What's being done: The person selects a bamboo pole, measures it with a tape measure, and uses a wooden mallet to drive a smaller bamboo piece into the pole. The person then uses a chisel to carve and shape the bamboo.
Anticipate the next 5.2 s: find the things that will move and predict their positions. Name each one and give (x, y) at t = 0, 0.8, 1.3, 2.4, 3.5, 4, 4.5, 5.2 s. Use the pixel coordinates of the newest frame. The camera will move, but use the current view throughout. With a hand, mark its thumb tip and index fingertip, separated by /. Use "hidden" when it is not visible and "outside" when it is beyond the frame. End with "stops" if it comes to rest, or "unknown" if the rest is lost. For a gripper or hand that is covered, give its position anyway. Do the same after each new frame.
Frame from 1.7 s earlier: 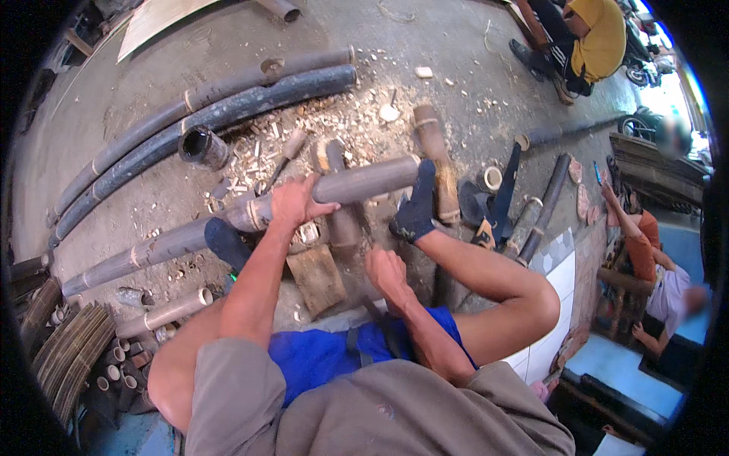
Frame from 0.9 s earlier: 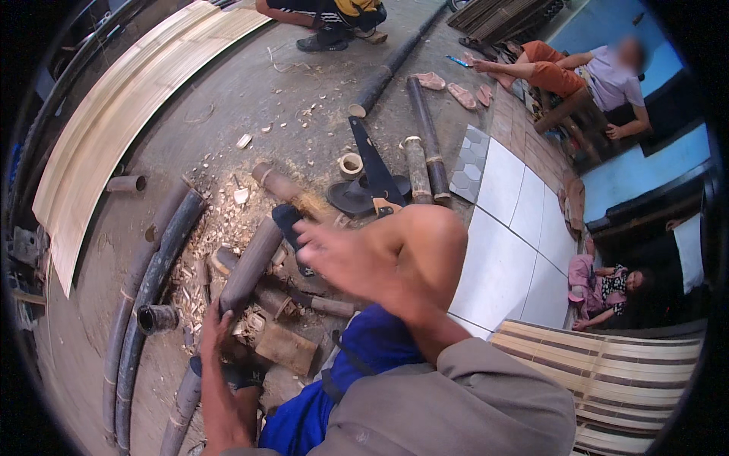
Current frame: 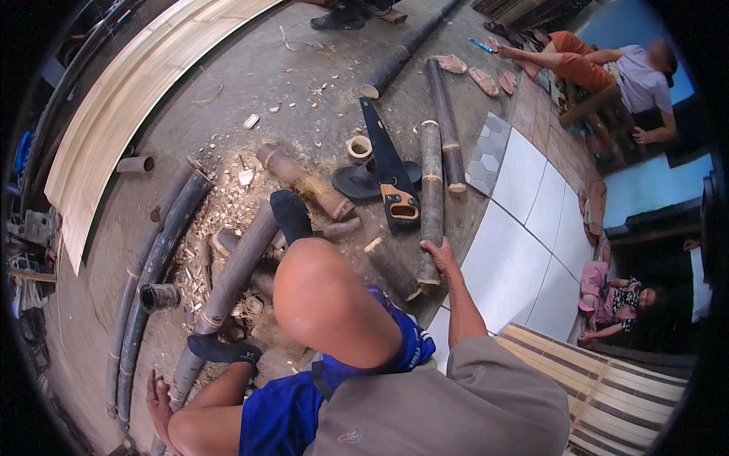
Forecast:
short dark bamboo segment: hidden (258, 449) (258, 449) outside (124, 291) (154, 300) (167, 256) (172, 254)
wide chisel with wooden handle: (335, 230) (335, 230) (335, 230) (335, 230) (335, 230) (324, 285) (319, 306) (288, 318)
left hand: (159, 381)/(153, 372) (280, 387)/(278, 382) (272, 408)/(265, 416) outside (130, 288)/(114, 285) (155, 300)/(144, 303) (181, 253)/(167, 251) (189, 255)/(176, 247)

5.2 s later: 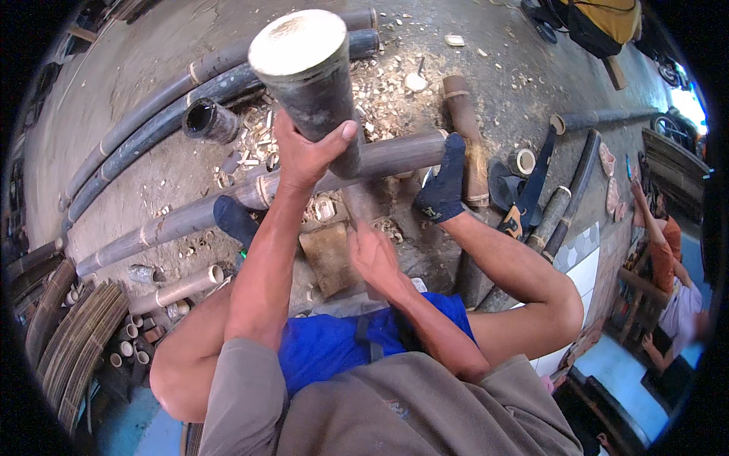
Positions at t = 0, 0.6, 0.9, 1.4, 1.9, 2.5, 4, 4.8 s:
short dark bamboo segment: (319, 100) (329, 97) (297, 94) (215, 169) (214, 158) stops
wide chisel with wooden handle: (367, 256) (360, 249) (373, 251) (396, 245) (422, 182) (149, 117) (430, 154) (424, 148)
frayed brown bamboo mallet: (468, 139) (468, 139) (468, 139) (468, 139) (468, 139) (471, 133) (542, 219) (556, 166)
left hand: (352, 126)/(327, 96) (362, 120)/(325, 83) (320, 104)/(287, 83) (188, 160)/(182, 190) (423, 170)/(419, 186) (159, 106)/(167, 107) (435, 168)/(427, 148) (424, 166)/(420, 140)
right hand: (351, 232)/(357, 232) (344, 222)/(348, 215) (356, 234)/(361, 233) (395, 257)/(399, 234) (426, 183)/(423, 154) (466, 165)/(481, 157) (510, 287)/(518, 256) (528, 236)/(543, 205)

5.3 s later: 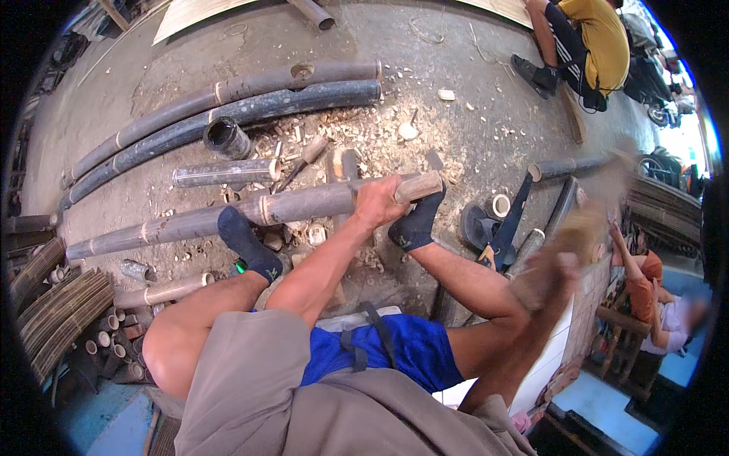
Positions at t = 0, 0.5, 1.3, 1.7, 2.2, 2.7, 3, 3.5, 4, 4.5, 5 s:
wide chisel with wooden handle: (410, 189) (407, 192) (404, 195) (403, 195) (345, 121) (162, 137) (164, 127) (182, 123) (180, 132) (174, 146) (263, 192)
frayed brown bamboo mallet: (573, 234) (618, 256) (448, 267) (423, 264) (404, 153) (363, 177) (344, 179) (586, 216) (398, 216) (322, 193) (323, 256)
left hand: (407, 201)/(401, 189) (404, 204)/(397, 191) (401, 203)/(392, 191) (403, 203)/(392, 194) (358, 131)/(350, 134) (171, 124)/(168, 130) (177, 116)/(172, 119) (196, 118)/(190, 120) (198, 123)/(193, 127) (190, 126)/(193, 133) (273, 177)/(277, 179)
right hand: (563, 265)/(554, 250) (588, 270)/(575, 251) (451, 322)/(454, 297) (421, 330)/(429, 306) (445, 229)/(436, 224) (440, 247)/(413, 245) (445, 240)/(416, 243) (543, 261)/(530, 211) (494, 262)/(441, 242) (409, 262)/(425, 232) (386, 304)/(402, 272)

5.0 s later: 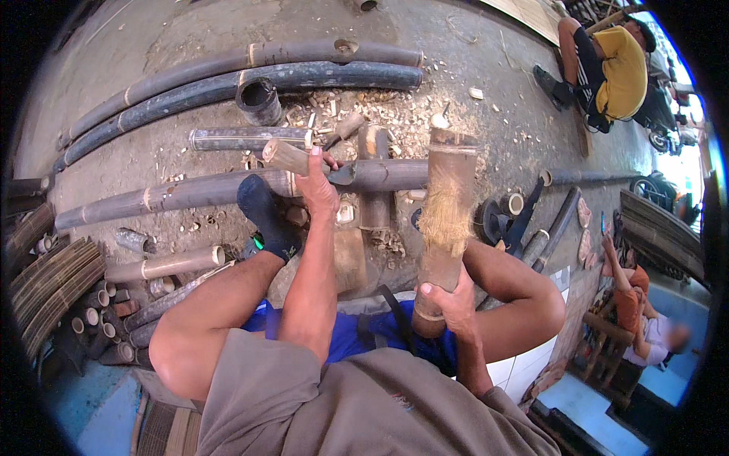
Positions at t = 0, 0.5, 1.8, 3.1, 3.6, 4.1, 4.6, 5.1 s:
wide chisel with wooden handle: (300, 162) (303, 163) hidden (316, 172) (327, 170) (324, 165) (329, 170) (385, 164)
frayed brown bamboo mallet: (447, 226) (437, 224) (290, 176) hidden hidden (407, 95) (481, 177) (484, 179)
left hand: (314, 147)/(315, 150) (320, 150)/(319, 154) (334, 161)/(322, 149) (336, 165)/(333, 159) (341, 162)/(339, 156) (339, 159)/(338, 158) (347, 162)/(344, 162) (398, 160)/(393, 161)
right hand: (423, 286)/(435, 257) (419, 284)/(434, 252) (317, 189)/(271, 129) (193, 144)/(140, 93) unknown

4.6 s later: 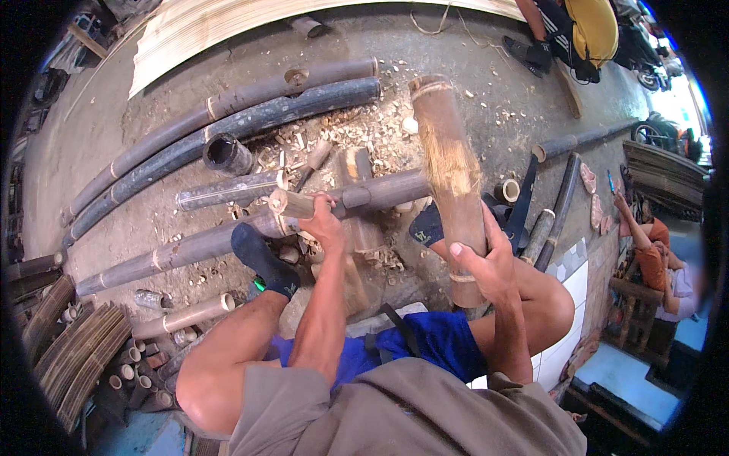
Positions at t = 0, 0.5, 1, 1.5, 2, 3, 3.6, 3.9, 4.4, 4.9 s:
wide chisel with wooden handle: (305, 205) (353, 190) (171, 155) (176, 141) (435, 192) (420, 189) (412, 190) (409, 190) (365, 181) (279, 190)
frayed brown bamboo mallet: (452, 182) (455, 184) (493, 182) (495, 173) (520, 212) (551, 220) (474, 215) (453, 221) (471, 223) (409, 197)
left hand: (320, 193)/(318, 194) (365, 183)/(361, 185) (182, 133)/(185, 140) (190, 126)/(188, 134) (432, 201)/(425, 181) (423, 200)/(412, 185) (409, 201)/(403, 187) (407, 200)/(400, 185) (379, 184)/(367, 172) (291, 177)/(293, 178)
right hand: (453, 247)/(474, 200) (454, 242)/(467, 201) (483, 239)/(499, 207) (486, 234)/(504, 201) (477, 279)/(475, 253) (465, 263)/(486, 246) (471, 252)/(474, 239) (442, 255)/(456, 235) (463, 253)/(468, 234) (408, 247)/(424, 202)

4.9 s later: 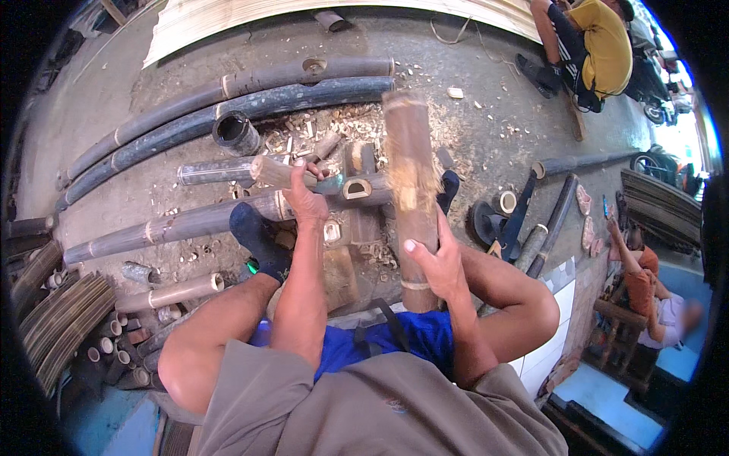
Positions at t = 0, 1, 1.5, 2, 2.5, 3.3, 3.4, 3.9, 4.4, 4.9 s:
wide chisel with wooden handle: (285, 174) (362, 168) (405, 166) (170, 139) (182, 125) (299, 184) (302, 185) (308, 183) (313, 180) (318, 177)
frayed brown bamboo mallet: (413, 194) (199, 156) (395, 83) (477, 200) (490, 187) (398, 175) (372, 135) (164, 170) (276, 196) (496, 176)
left hand: (298, 162)/(300, 164) (335, 184)/(328, 173) (424, 175)/(415, 156) (178, 121)/(184, 128) (197, 110)/(197, 118) (317, 178)/(315, 181) (322, 180)/(320, 180) (315, 190)/(310, 183) (315, 188)/(312, 181) (329, 175)/(328, 177)
right hand: (408, 242)/(427, 201) (284, 189)/(228, 118) (422, 188)/(456, 98) (469, 237)/(487, 208) (462, 241)/(483, 204) (399, 256)/(431, 183) (386, 238)/(423, 145) (265, 207)/(210, 143) (339, 215)/(288, 168) (486, 255)/(511, 190)

